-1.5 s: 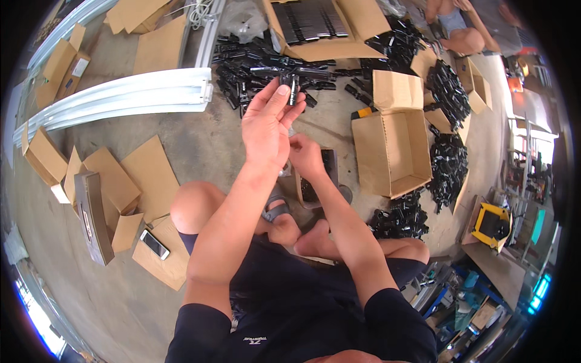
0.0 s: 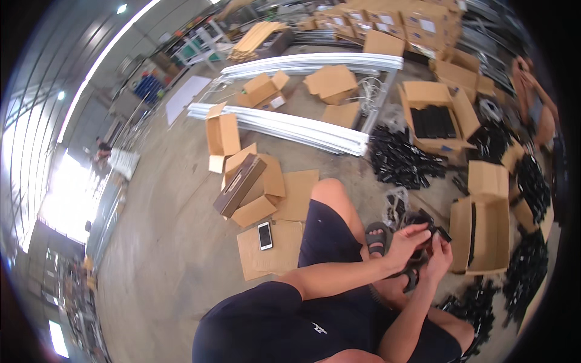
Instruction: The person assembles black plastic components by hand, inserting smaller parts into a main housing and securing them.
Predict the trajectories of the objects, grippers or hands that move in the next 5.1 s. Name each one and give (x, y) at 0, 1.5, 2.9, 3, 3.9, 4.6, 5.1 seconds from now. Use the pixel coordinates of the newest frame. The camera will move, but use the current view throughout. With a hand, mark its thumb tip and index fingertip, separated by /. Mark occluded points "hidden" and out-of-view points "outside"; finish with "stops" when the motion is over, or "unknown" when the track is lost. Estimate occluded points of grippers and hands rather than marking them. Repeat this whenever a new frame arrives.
black T-shaped pipe connector: (430, 231) (428, 231) (433, 223) (433, 223) (434, 223) (416, 212) (422, 174)
left hand: (425, 233)/(428, 224) (423, 234)/(424, 226) (425, 232)/(425, 222) (424, 232)/(425, 223) (425, 232)/(426, 222) (412, 217)/(411, 208) (414, 177)/(420, 173)
right hand: (436, 235)/(437, 234) (434, 234)/(431, 240) (435, 233)/(434, 233) (434, 234)/(433, 234) (436, 233)/(436, 231) (429, 235)/(423, 237) (431, 233)/(428, 237)

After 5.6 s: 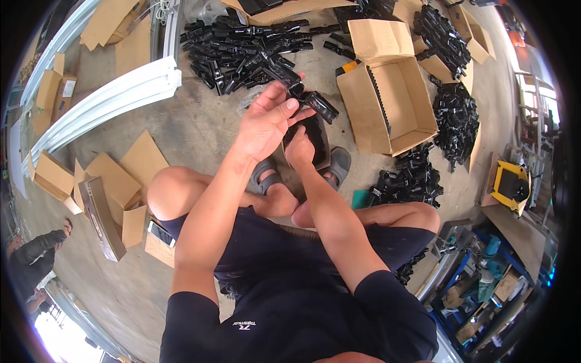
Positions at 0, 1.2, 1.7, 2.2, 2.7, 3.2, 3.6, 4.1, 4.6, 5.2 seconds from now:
black T-shaped pipe connector: (298, 91) (340, 156) (339, 176) (315, 292) (338, 179) (341, 176) (330, 163) (346, 170) (344, 163) (349, 167)
left hand: (290, 99)/(294, 80) (333, 156)/(343, 137) (334, 176)/(346, 160) (311, 285)/(345, 275) (339, 192)/(347, 165) (342, 188)/(350, 163) (328, 168)/(336, 148) (333, 180)/(342, 156) (340, 178)/(352, 150) (343, 175)/(353, 156)
right hand: (291, 141)/(299, 130) (345, 176)/(358, 152) (344, 194)/(365, 169) (338, 317)/(320, 281) (346, 197)/(362, 171) (351, 190)/(365, 164) unknown

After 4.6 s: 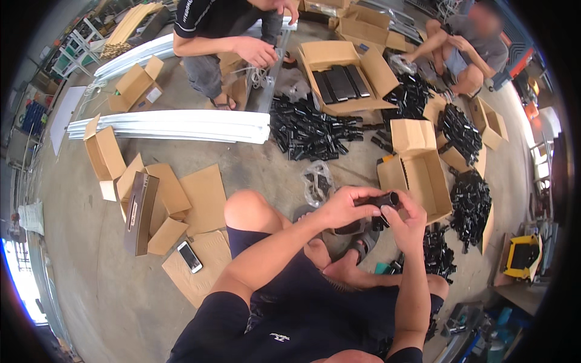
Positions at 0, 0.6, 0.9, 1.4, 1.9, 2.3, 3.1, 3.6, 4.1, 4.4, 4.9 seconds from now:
black T-shaped pipe connector: (380, 202) (383, 206) (371, 191) (367, 183) (361, 178) (368, 178) (375, 199) (375, 203) (369, 192) (353, 186) (360, 185)
left hand: (377, 213)/(385, 196) (379, 213)/(385, 202) (368, 187)/(376, 185) (363, 179)/(372, 181) (356, 172)/(363, 173) (364, 174)/(370, 175) (373, 210)/(376, 198) (373, 215)/(376, 200) (368, 202)/(369, 191) (354, 192)/(351, 178) (356, 192)/(356, 178)
right hand: (385, 209)/(389, 195) (388, 214)/(394, 195) (376, 218)/(382, 195) (467, 268)/(468, 240) (360, 194)/(363, 187) (372, 191)/(369, 185) (381, 206)/(383, 189) (384, 208)/(385, 196) (380, 196)/(378, 184) (349, 209)/(349, 208) (332, 222)/(332, 219)

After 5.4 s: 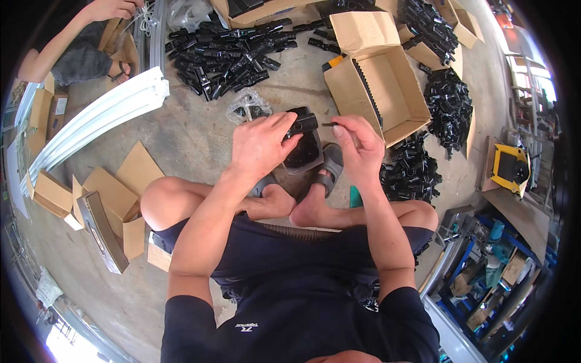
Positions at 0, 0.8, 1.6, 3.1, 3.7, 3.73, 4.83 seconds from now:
black T-shaped pipe connector: (300, 124) (297, 130) (305, 125) (234, 84) (262, 96) (264, 97) (325, 123)
small black bolt: (330, 124) (306, 120) hidden hidden hidden hidden hidden
left hand: (298, 137)/(295, 117) (298, 140)/(296, 121) (307, 140)/(303, 118) (215, 75)/(216, 75) (246, 84)/(244, 85) (246, 85)/(244, 87) (315, 115)/(310, 109)
right hand: (333, 130)/(334, 122) (309, 135)/(304, 124) (318, 131)/(317, 113) (249, 147)/(250, 143) (255, 140)/(257, 136) (255, 140)/(257, 136) (361, 133)/(359, 124)

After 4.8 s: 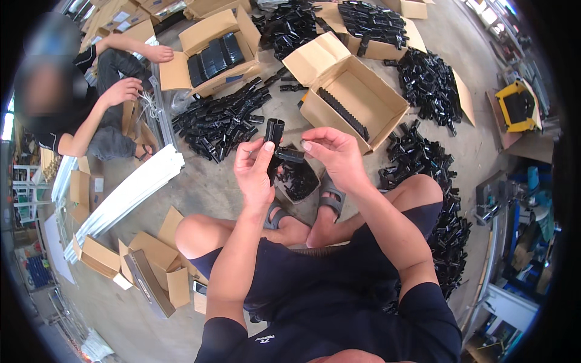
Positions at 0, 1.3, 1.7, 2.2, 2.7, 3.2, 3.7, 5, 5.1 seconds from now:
black T-shaped pipe connector: (277, 148) (290, 155) (290, 155) (292, 157) (293, 157) (295, 158) (295, 157) (289, 159) (291, 159)
small metal nut: (302, 142) (299, 153) (299, 154) (300, 158) hidden hidden hidden hidden hidden
left hand: (266, 144)/(262, 142) (286, 157)/(280, 154) (285, 157)/(280, 155) (287, 161)/(280, 157) (287, 162)/(281, 157) (286, 163)/(281, 159) (286, 162)/(280, 158) (280, 155)/(277, 151) (279, 155)/(279, 150)
right hand: (306, 143)/(303, 137) (305, 157)/(305, 154) (303, 157)/(305, 154) (306, 163)/(308, 159) (304, 163)/(307, 160) (309, 165)/(313, 162) (310, 165)/(313, 158) (301, 176)/(299, 158) (301, 177)/(297, 157)

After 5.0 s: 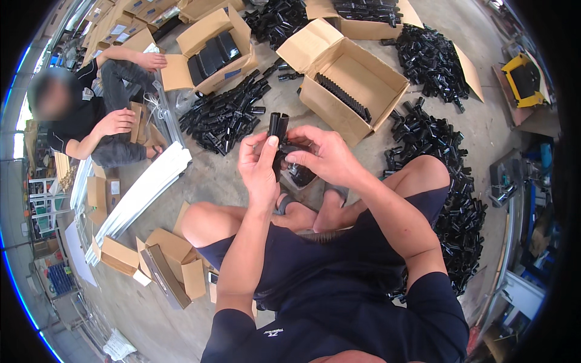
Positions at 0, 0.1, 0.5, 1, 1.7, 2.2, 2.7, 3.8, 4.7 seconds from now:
black T-shaped pipe connector: (280, 141) (282, 141) (296, 128) (297, 152) (289, 153) (291, 152) (292, 153) (292, 161) (260, 140)
left hand: (270, 137)/(268, 134) (270, 137)/(270, 133) (290, 164)/(281, 123) (286, 157)/(284, 139) (291, 158)/(288, 147) (293, 153)/(290, 143) (292, 155)/(294, 144) (293, 159)/(295, 152) (263, 152)/(259, 132)
right hand: (292, 157)/(290, 139) (293, 157)/(289, 138) (311, 125)/(302, 121) (299, 147)/(296, 152) (302, 172)/(299, 157) (297, 163)/(293, 141) (299, 166)/(292, 129) (298, 168)/(292, 135) (277, 133)/(265, 115)

